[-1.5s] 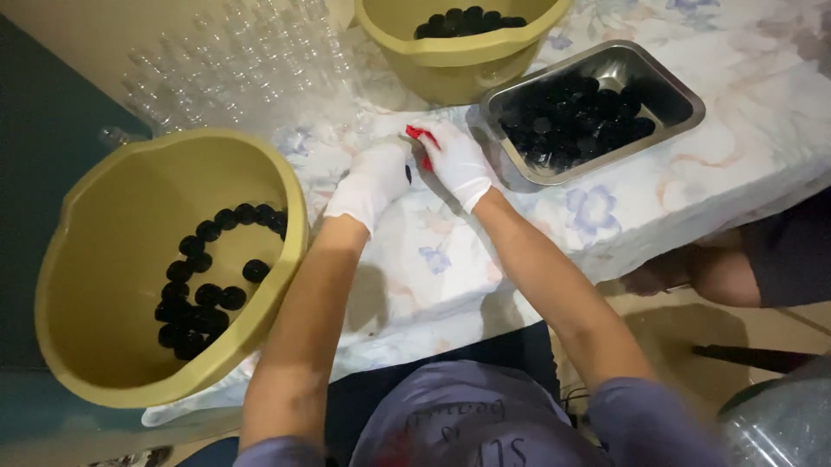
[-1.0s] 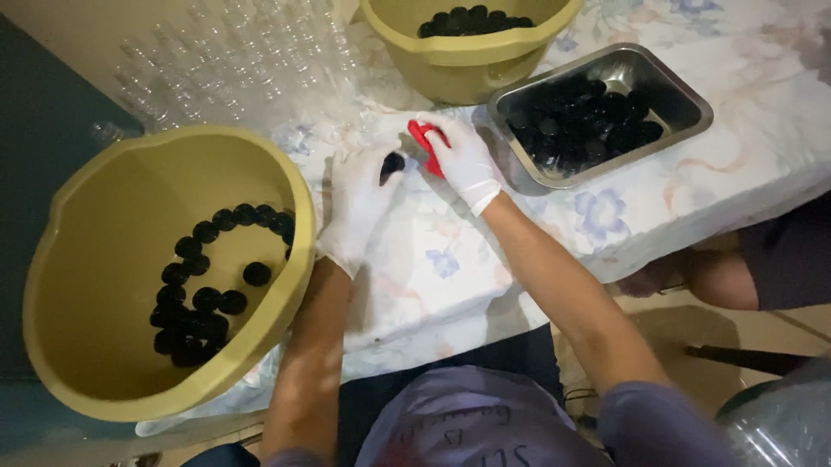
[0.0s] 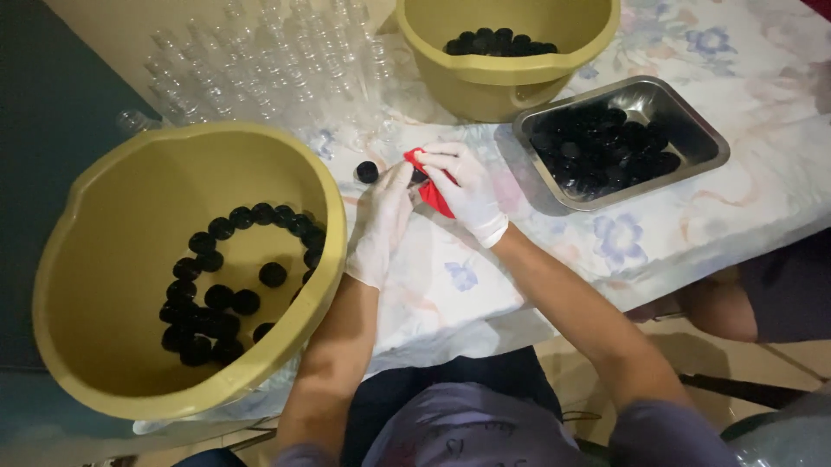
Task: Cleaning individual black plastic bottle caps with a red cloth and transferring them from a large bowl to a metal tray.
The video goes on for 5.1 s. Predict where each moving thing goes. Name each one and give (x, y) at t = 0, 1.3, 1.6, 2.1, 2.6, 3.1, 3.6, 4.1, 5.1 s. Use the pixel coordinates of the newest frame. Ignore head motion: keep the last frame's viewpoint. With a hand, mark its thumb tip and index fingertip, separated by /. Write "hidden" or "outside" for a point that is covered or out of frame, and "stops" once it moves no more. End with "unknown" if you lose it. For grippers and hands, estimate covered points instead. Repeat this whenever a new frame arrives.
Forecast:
red cloth: (430, 189) (447, 191) (445, 205) (425, 197) (431, 198) (437, 174) (424, 190) (427, 192) (435, 198)
black plastic bottle cap: (418, 175) (438, 189) (428, 191) (408, 181) (416, 183) (417, 179) (409, 186) (416, 192) hidden
left hand: (408, 159)/(412, 166) (442, 203)/(420, 147) (431, 184)/(418, 151) (404, 160)/(409, 160) (413, 163)/(416, 160) (416, 160)/(419, 158) (417, 155)/(415, 165) (405, 165)/(416, 176) (410, 159)/(407, 144)
right hand: (427, 165)/(421, 156) (434, 154)/(438, 152) (417, 171)/(419, 170) (400, 195)/(399, 165) (419, 172)/(427, 133) (419, 172)/(427, 152) (420, 187)/(410, 179) (415, 183)/(413, 172) (415, 180)/(429, 167)

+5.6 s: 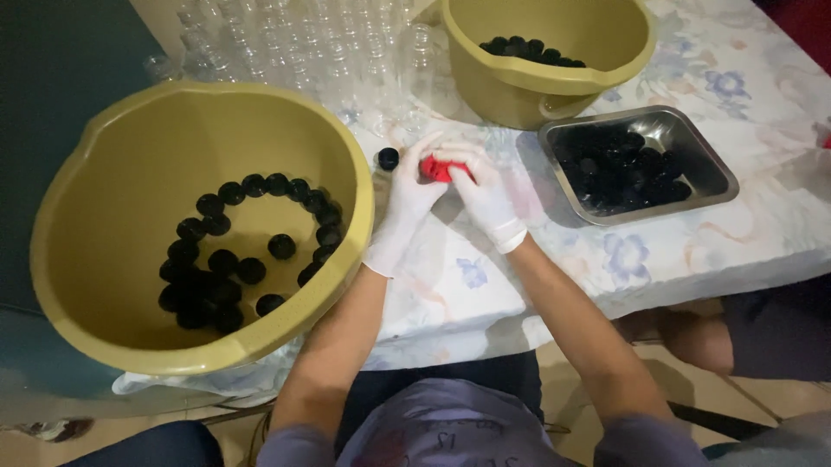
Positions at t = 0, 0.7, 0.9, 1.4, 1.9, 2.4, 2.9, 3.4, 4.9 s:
red cloth: (443, 170) (462, 157) (448, 178) (448, 203) (461, 193) (462, 185) (462, 178) stops
left hand: (455, 175)/(438, 133) (446, 150)/(438, 135) (437, 147)/(435, 146) (439, 157)/(439, 164) (454, 162)/(454, 169) (443, 164)/(449, 179) (455, 167)/(456, 164) (444, 148)/(462, 167) (442, 156)/(461, 163)
right hand: (448, 164)/(439, 154) (468, 154)/(466, 142) (444, 173)/(441, 162) (434, 185)/(436, 175) (459, 161)/(463, 166) (447, 159)/(451, 173) (454, 151)/(454, 165) (449, 155)/(455, 168) (455, 149)/(458, 175)

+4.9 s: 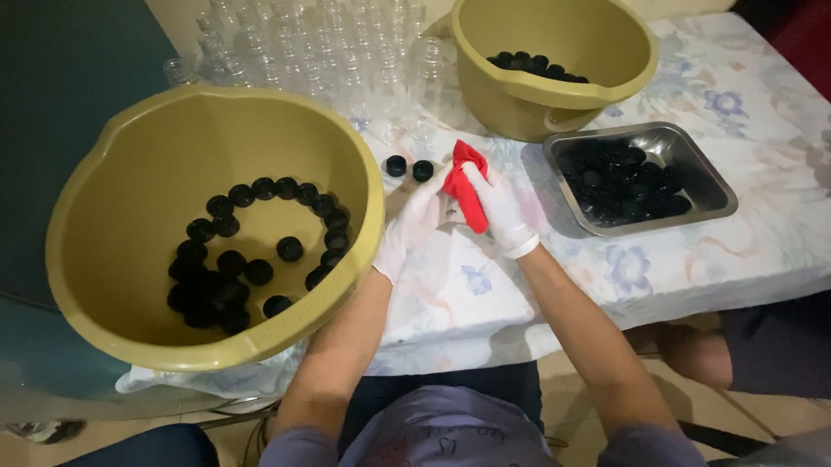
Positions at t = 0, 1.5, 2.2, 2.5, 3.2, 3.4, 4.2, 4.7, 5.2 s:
red cloth: (465, 184) (481, 174) (456, 193) (457, 190) (479, 173) (479, 177) (465, 186) (467, 188) (473, 189)
left hand: (449, 164)/(466, 171) (444, 156)/(459, 154) (446, 164)/(446, 174) (426, 157)/(436, 167) (454, 155)/(453, 153) (460, 159)/(458, 157) (448, 177)/(452, 167) (449, 177)/(449, 174) (451, 179)/(455, 169)
right hand: (462, 158)/(464, 183) (463, 158)/(465, 178) (442, 185)/(458, 168) (437, 178)/(446, 169) (476, 149)/(485, 147) (470, 157)/(471, 152) (458, 166)/(465, 160) (445, 176)/(453, 167) (456, 160)/(458, 166)

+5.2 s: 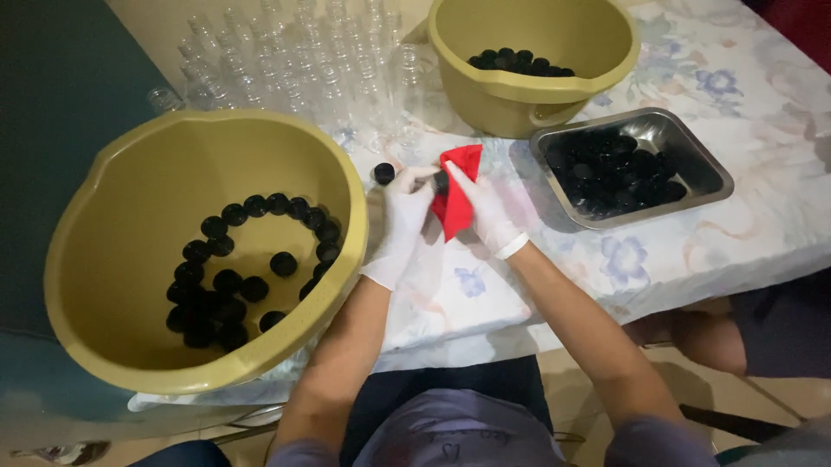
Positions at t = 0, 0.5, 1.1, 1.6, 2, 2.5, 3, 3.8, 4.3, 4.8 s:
red cloth: (457, 189) (450, 191) (462, 204) (540, 52) (434, 167) (436, 170) (441, 179) (413, 186) (427, 197) (447, 189)
black plastic bottle cap: (440, 183) (432, 177) (442, 185) outside hidden hidden hidden hidden hidden hidden
left hand: (437, 180)/(439, 171) (434, 172)/(436, 161) (450, 178)/(446, 156) (384, 157)/(392, 137) (382, 151)/(383, 135) (400, 152)/(401, 138) (416, 159)/(419, 156) (398, 150)/(404, 157) (422, 160)/(429, 164) (426, 167)/(443, 151)
right hand: (437, 163)/(441, 167) (435, 166)/(436, 167) (452, 189)/(448, 176) (559, 18)/(556, 23) (419, 155)/(426, 151) (413, 160)/(422, 166) (438, 164)/(430, 154) (410, 184)/(404, 162) (419, 184)/(427, 171) (434, 177)/(434, 167)

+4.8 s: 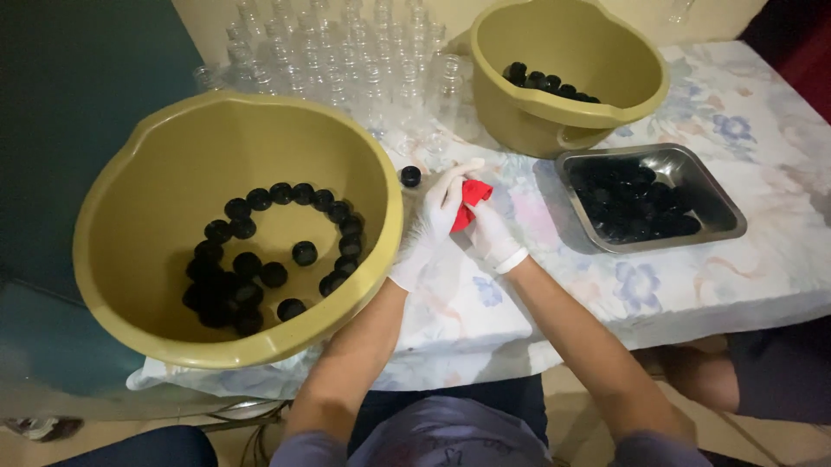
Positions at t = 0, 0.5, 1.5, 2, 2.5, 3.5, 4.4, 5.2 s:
red cloth: (470, 202) (474, 189) (490, 185) (487, 188) (476, 194) (487, 189) (475, 192) (460, 186)
left hand: (460, 178)/(479, 164) (452, 168)/(460, 152) (476, 181)/(476, 159) (476, 186)/(481, 158) (459, 177)/(457, 177) (471, 184)/(482, 163) (465, 179)/(464, 171) (453, 190)/(442, 176)
right hand: (459, 189)/(460, 179) (461, 184)/(460, 175) (476, 171)/(475, 161) (476, 176)/(469, 172) (462, 195)/(473, 152) (472, 172)/(474, 159) (464, 191)/(471, 154) (452, 184)/(451, 165)

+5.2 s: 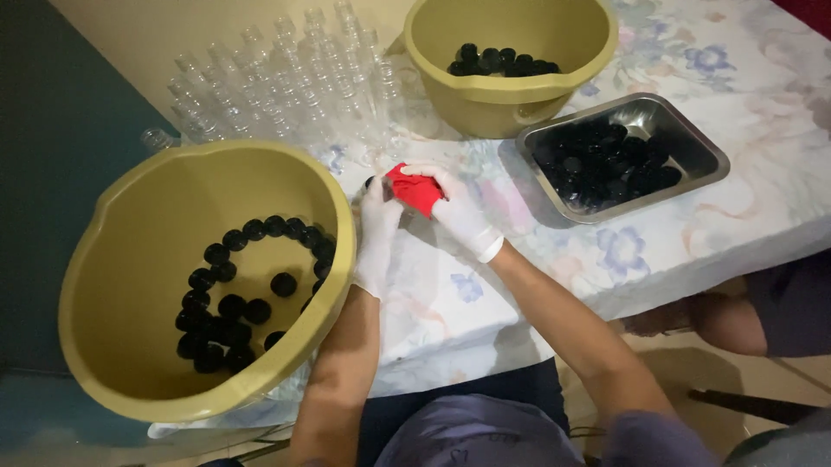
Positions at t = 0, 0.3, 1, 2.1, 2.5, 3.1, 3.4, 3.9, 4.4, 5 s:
red cloth: (415, 189) (426, 183) (433, 177) (426, 186) (429, 189) (446, 185) (443, 188) (443, 187) (447, 180) (417, 200)
black plastic bottle cap: hidden hidden hidden hidden hidden (437, 194) (418, 178) (422, 179) (411, 177) (400, 171)
left hand: (418, 191)/(405, 179) (422, 187)/(417, 175) (417, 177)/(409, 160) (426, 192)/(394, 150) (433, 194)/(398, 146) (444, 203)/(412, 149) (417, 178)/(418, 158) (427, 178)/(421, 164) (403, 169)/(412, 169) (392, 168)/(390, 160)
right hand: (406, 189)/(401, 170) (432, 172)/(428, 162) (433, 164)/(435, 154) (431, 193)/(407, 173) (426, 182)/(417, 162) (434, 171)/(435, 154) (429, 171)/(433, 155) (428, 164)/(429, 153) (430, 156)/(430, 155) (400, 200)/(395, 178)

